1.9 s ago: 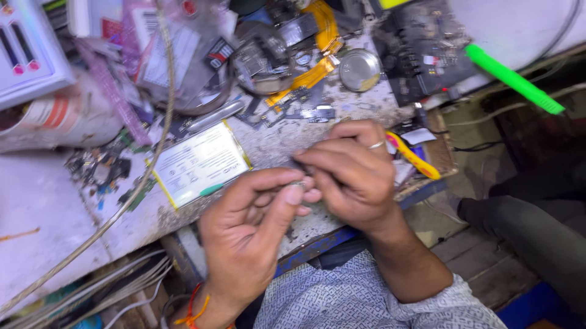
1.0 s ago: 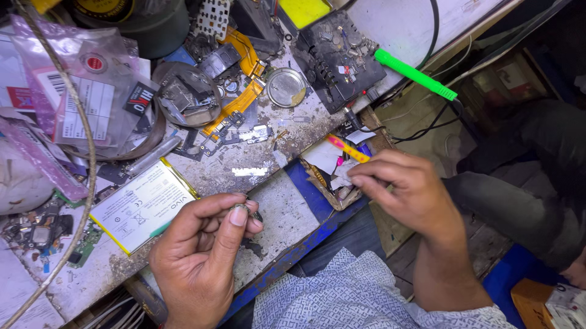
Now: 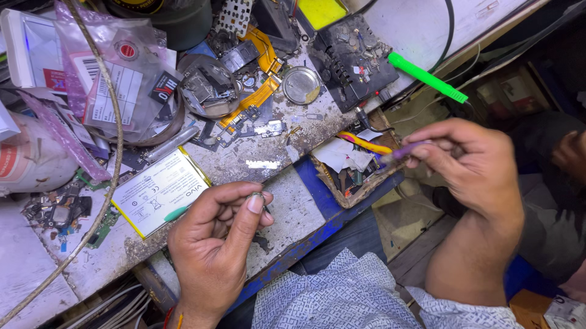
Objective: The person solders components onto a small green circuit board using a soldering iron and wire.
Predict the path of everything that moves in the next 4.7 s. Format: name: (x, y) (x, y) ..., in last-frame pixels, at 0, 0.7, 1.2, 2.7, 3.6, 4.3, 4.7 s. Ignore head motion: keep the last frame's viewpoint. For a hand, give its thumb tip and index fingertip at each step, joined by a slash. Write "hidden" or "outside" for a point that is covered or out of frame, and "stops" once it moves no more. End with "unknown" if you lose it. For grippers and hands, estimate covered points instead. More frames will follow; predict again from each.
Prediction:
purple-handled screwdriver: (399, 154) (353, 156) (363, 150) (358, 131) stops
right hand: (418, 144)/(414, 135) (348, 149)/(352, 138) (335, 137)/(342, 125) (335, 122)/(345, 117) stops

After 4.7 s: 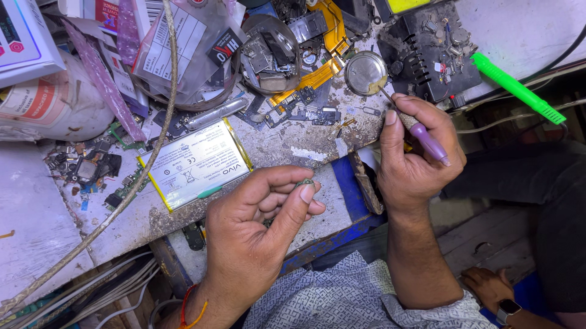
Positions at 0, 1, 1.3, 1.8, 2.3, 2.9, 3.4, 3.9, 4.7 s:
small green circuit board: (306, 183) (304, 182) (304, 180) (299, 176) (296, 176) (298, 174) (299, 178) stops
purple-handled screwdriver: (413, 125) (409, 126) (411, 127) (410, 127) (414, 127) (423, 173) (381, 182) (392, 180) (367, 204)
left hand: (307, 194)/(308, 175) (305, 193)/(307, 175) (304, 192)/(306, 172) (300, 188)/(301, 156) (297, 189)/(299, 158) (299, 196)/(300, 154) stops
right hand: (392, 110)/(401, 108) (389, 111)/(399, 107) (390, 111)/(399, 109) (390, 112)/(398, 108) (393, 113)/(404, 109) (408, 183)/(403, 164) (355, 197)/(360, 176) (380, 189)/(383, 171) (345, 207)/(354, 197)

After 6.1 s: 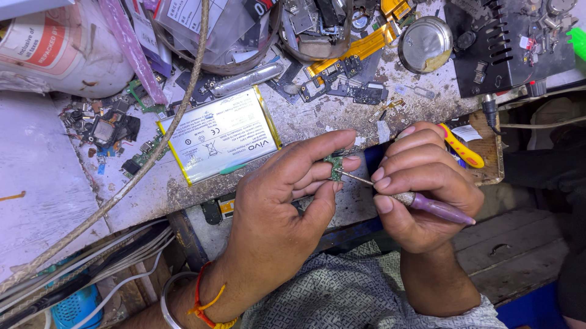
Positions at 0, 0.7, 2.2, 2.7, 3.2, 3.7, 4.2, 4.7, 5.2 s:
small green circuit board: (335, 167) (335, 166) (341, 158) (343, 155) (340, 165) (338, 163) stops
purple-handled screwdriver: (408, 198) (413, 194) (425, 173) (422, 173) (418, 189) (409, 195) (400, 197) stops
left hand: (334, 185)/(349, 134) (335, 185)/(350, 135) (336, 175)/(354, 129) (339, 172)/(358, 124) (336, 181)/(356, 131) (336, 180)/(354, 129) stops
right hand: (377, 194)/(387, 183) (381, 189)/(392, 174) (394, 180)/(402, 160) (394, 176)/(403, 161) (389, 187)/(403, 171) (378, 192)/(389, 184) (365, 205)/(372, 205) (359, 207)/(368, 212) (363, 204)/(370, 209)

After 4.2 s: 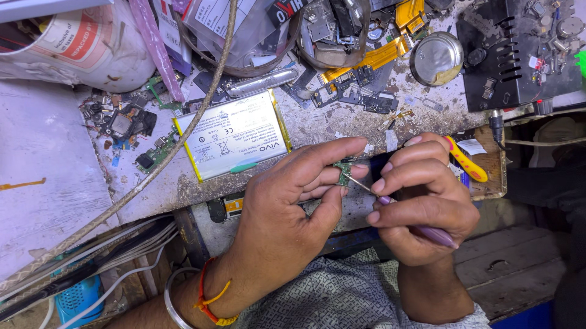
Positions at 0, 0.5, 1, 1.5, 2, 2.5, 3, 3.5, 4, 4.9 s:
purple-handled screwdriver: (403, 210) (401, 210) (402, 210) (408, 213) (404, 213) (428, 208) (536, 256) (455, 180) stops
left hand: (341, 189)/(360, 141) (340, 188)/(359, 140) (340, 187)/(360, 140) (339, 192)/(359, 145) (338, 194)/(357, 146) (338, 192)/(357, 144) (339, 195)/(357, 148) (340, 197)/(357, 149) (338, 191)/(348, 143) (347, 196)/(358, 141)
right hand: (368, 216)/(375, 216) (362, 218)/(371, 223) (366, 215)/(373, 220) (373, 218)/(379, 216) (371, 213)/(378, 212) (401, 212)/(407, 192) (538, 256)/(519, 215) (529, 266)/(557, 268) outside outside

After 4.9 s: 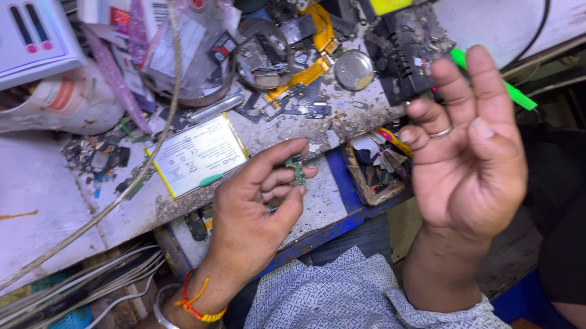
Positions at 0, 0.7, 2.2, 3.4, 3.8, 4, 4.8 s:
small green circuit board: (297, 170) (291, 171) (285, 169) (293, 176) stops
black soldering iron: hidden hidden (426, 164) (376, 190) (371, 187) stops
left hand: (301, 190)/(300, 143) (297, 187)/(299, 144) (289, 185)/(291, 139) (297, 189)/(300, 150) stops
right hand: (484, 124)/(473, 66) (520, 30)/(482, 3) (477, 163)/(420, 166) (350, 190)/(363, 179) (346, 187)/(360, 176) (344, 184)/(361, 174) (340, 184)/(357, 174)

